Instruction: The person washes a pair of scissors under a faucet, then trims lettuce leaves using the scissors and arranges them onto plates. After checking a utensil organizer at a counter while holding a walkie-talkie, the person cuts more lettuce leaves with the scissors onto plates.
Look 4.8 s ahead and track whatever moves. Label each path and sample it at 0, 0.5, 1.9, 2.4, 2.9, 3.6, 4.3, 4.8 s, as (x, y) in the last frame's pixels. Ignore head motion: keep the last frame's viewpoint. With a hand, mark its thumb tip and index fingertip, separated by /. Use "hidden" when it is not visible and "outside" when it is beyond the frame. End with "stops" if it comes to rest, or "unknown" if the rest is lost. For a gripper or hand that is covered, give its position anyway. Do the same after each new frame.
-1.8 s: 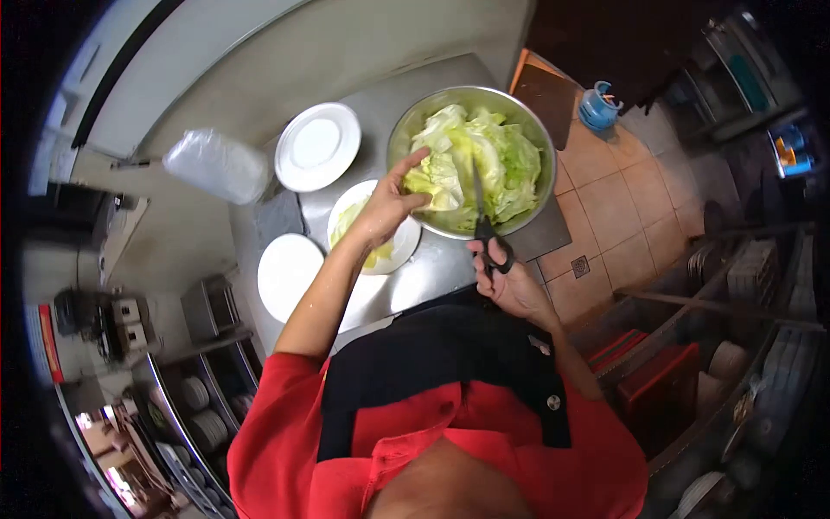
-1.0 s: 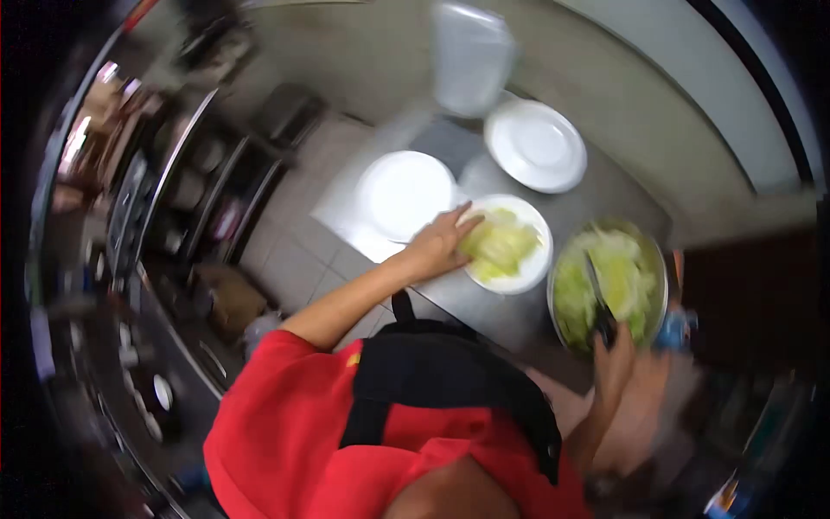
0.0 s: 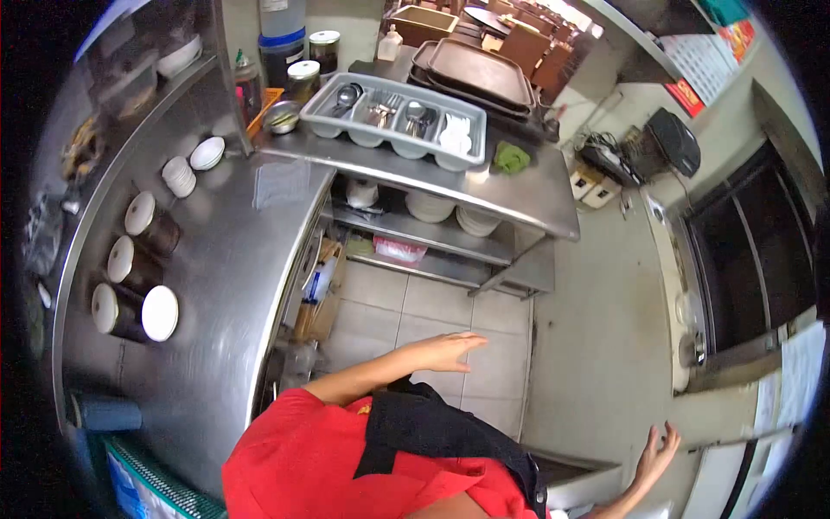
black walkie-talkie: hidden hidden (567, 43) (698, 162) (728, 286) (730, 319) (611, 78) (584, 52)
left hand: (467, 371)/(486, 340) (391, 127)/(388, 110) (502, 135)/(513, 121) (503, 167)/(512, 148) (501, 166)/(506, 152) (494, 171)/(502, 158) (505, 160)/(507, 147) (501, 164)/(504, 151)
right hand: (656, 430)/(668, 424) outside (557, 48)/(573, 38) (699, 180)/(706, 147) (723, 289)/(733, 283) (722, 315)/(736, 300) (615, 86)/(628, 71) (586, 60)/(602, 41)

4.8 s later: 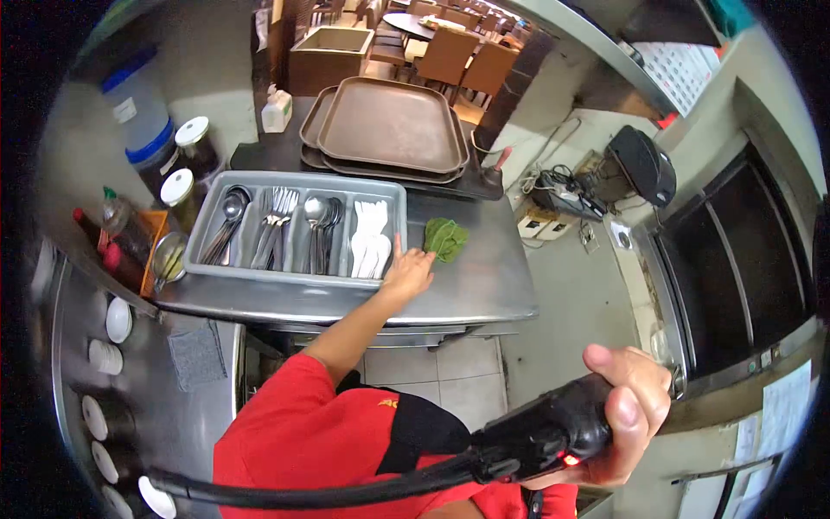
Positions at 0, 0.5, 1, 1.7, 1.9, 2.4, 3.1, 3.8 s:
black walkie-talkie: (558, 428) (335, 155) (349, 98) (343, 83) (349, 82) (354, 50) outside hidden
left hand: (430, 275)/(431, 252) (431, 285)/(436, 266) (435, 287)/(437, 275) (439, 287)/(440, 276) stops
right hand: (555, 443)/(631, 384) (350, 169)/(365, 105) (361, 106)/(367, 63) (359, 84)/(358, 55) (366, 85)/(362, 51) (358, 64)/(369, 19) outside outside

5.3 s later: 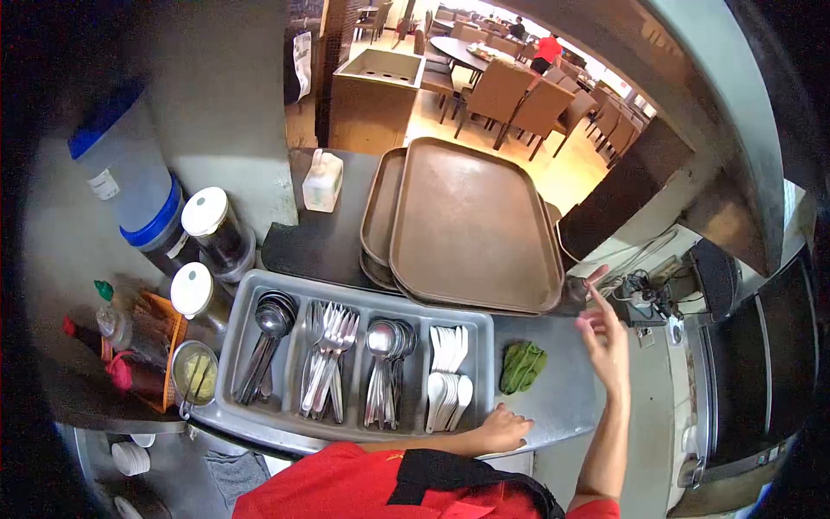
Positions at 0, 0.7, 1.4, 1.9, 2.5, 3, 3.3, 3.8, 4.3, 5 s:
black walkie-talkie: hidden hidden hidden hidden hidden hidden hidden (705, 358) (538, 407) (506, 408)
left hand: (519, 442)/(524, 427) (519, 444)/(524, 427) (517, 432)/(522, 416) (517, 420)/(517, 408) (525, 431)/(525, 414) (518, 433)/(522, 420) (512, 435)/(513, 427) (516, 437)/(519, 422) (518, 432)/(520, 419) (538, 428)/(540, 412)
right hand: (582, 323)/(594, 289) (602, 458)/(612, 446) outside outside outside (758, 125)/(735, 99) (743, 108)/(735, 81) (673, 376)/(733, 307) (538, 422)/(588, 385) (498, 429)/(503, 385)

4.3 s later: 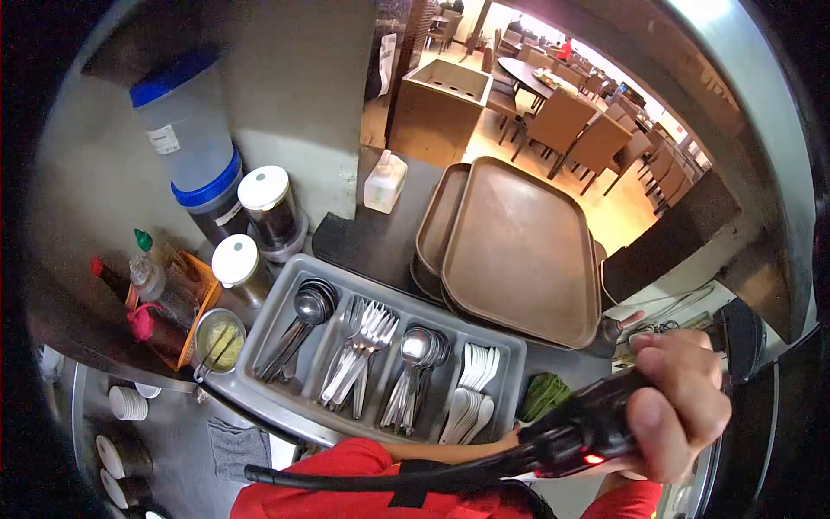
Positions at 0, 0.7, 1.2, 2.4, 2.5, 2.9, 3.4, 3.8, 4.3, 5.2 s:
black walkie-talkie: (597, 422) (548, 428) hidden hidden hidden hidden hidden hidden hidden hidden
left hand: (526, 461)/(531, 448) (548, 459)/(553, 444) (525, 466)/(531, 449) (526, 468)/(533, 450) (529, 469)/(533, 452) (540, 464)/(549, 454) outside outside unknown
right hand: (589, 438)/(645, 404) (535, 447)/(551, 406) unknown

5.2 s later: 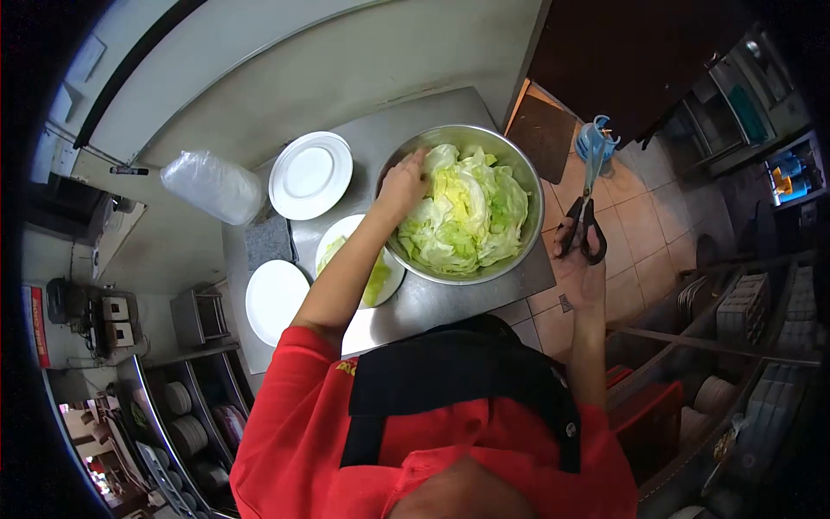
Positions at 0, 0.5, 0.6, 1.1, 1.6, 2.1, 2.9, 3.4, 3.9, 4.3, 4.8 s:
black-handled scissors: (586, 201) (561, 210) (563, 216) (508, 184) (481, 154) (505, 177) (503, 237) (475, 250) (503, 233) (499, 176) (498, 186)
large pale lettuce leaf: (460, 197) (463, 186) (451, 185) (430, 213) (441, 206) (447, 206) (427, 191) (430, 211) (427, 198) (442, 216) (444, 214)
left hand: (426, 180)/(423, 150) (479, 207)/(469, 171) (455, 200)/(446, 162) (417, 192)/(437, 178) (443, 224)/(417, 184) (433, 218)/(429, 195) (410, 193)/(406, 183) (416, 197)/(416, 194) (410, 192)/(414, 190) (420, 211)/(426, 202) (425, 214)/(430, 200)
right hand: (592, 228)/(568, 222) (561, 237)/(543, 225) (562, 242)/(547, 230) (488, 215)/(488, 205) (451, 181)/(467, 173) (470, 196)/(486, 189) (502, 265)/(499, 252) (481, 282)/(476, 268) (485, 268)/(485, 259) (464, 212)/(482, 196) (462, 221)/(478, 206)

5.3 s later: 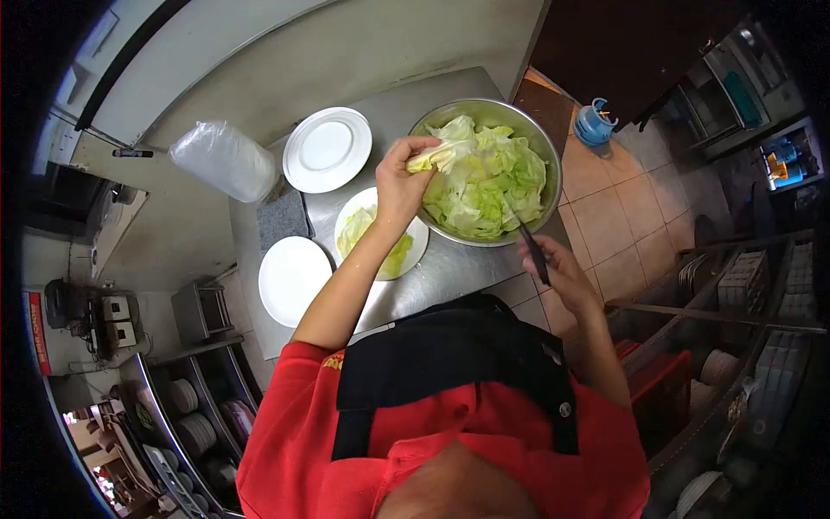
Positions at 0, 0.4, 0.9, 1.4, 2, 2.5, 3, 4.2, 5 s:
black-handled scissors: (524, 231) (509, 227) (503, 224) (507, 230) (520, 229) (530, 233) (519, 223) (572, 212) (568, 203)
large pale lettuce leaf: (453, 158) (468, 171) (461, 184) (441, 179) (344, 193) (379, 237) (376, 223) stops
green lettuce leaf: hidden hidden hidden hidden hidden hidden (446, 203) (466, 192) (460, 185)
left hand: (432, 168)/(434, 144) (439, 184)/(454, 165) (436, 188)/(452, 177) (436, 167)/(430, 153) (335, 204)/(335, 182) (381, 244)/(370, 214) (401, 248)/(390, 218) (469, 201)/(457, 177) (459, 211)/(443, 171)
right hand: (526, 263)/(521, 244) (515, 259)/(504, 246) (514, 249)/(500, 251) (509, 263)/(504, 249) (521, 261)/(513, 247) (530, 267)/(522, 251) (517, 255)/(513, 241) (562, 241)/(559, 225) (559, 232)/(556, 218)

